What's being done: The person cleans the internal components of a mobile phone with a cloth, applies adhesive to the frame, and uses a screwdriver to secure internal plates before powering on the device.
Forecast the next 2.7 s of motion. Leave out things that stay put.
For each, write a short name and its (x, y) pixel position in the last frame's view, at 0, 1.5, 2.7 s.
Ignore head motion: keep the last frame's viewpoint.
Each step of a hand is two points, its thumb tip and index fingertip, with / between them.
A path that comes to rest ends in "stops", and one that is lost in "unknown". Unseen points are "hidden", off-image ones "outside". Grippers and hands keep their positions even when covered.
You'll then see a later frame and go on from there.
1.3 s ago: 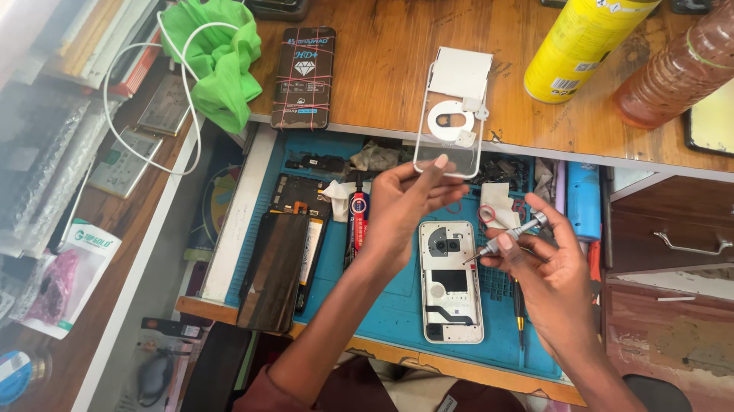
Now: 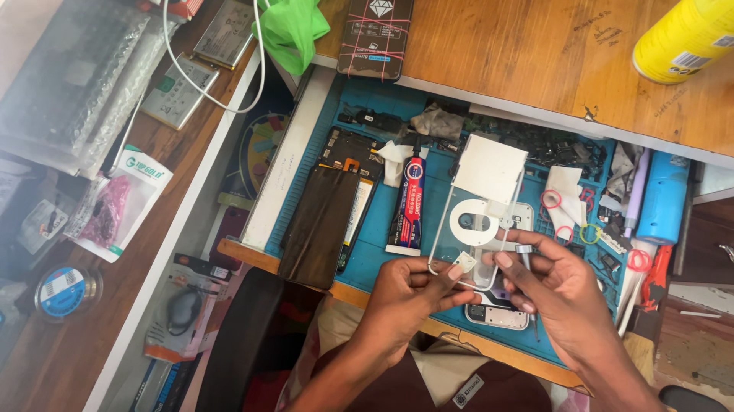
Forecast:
clear phone case with white insert: (477, 213) (443, 222) (443, 222)
silver precision screwdriver: (529, 280) (497, 269) (551, 200)
red and blue adhesive tube: (408, 204) (401, 169) (397, 186)
left hand: (459, 268)/(466, 280) (406, 188)/(393, 138) (461, 251)/(479, 228)
right hand: (504, 259)/(499, 237) (463, 271)/(473, 247) (538, 204)/(569, 168)

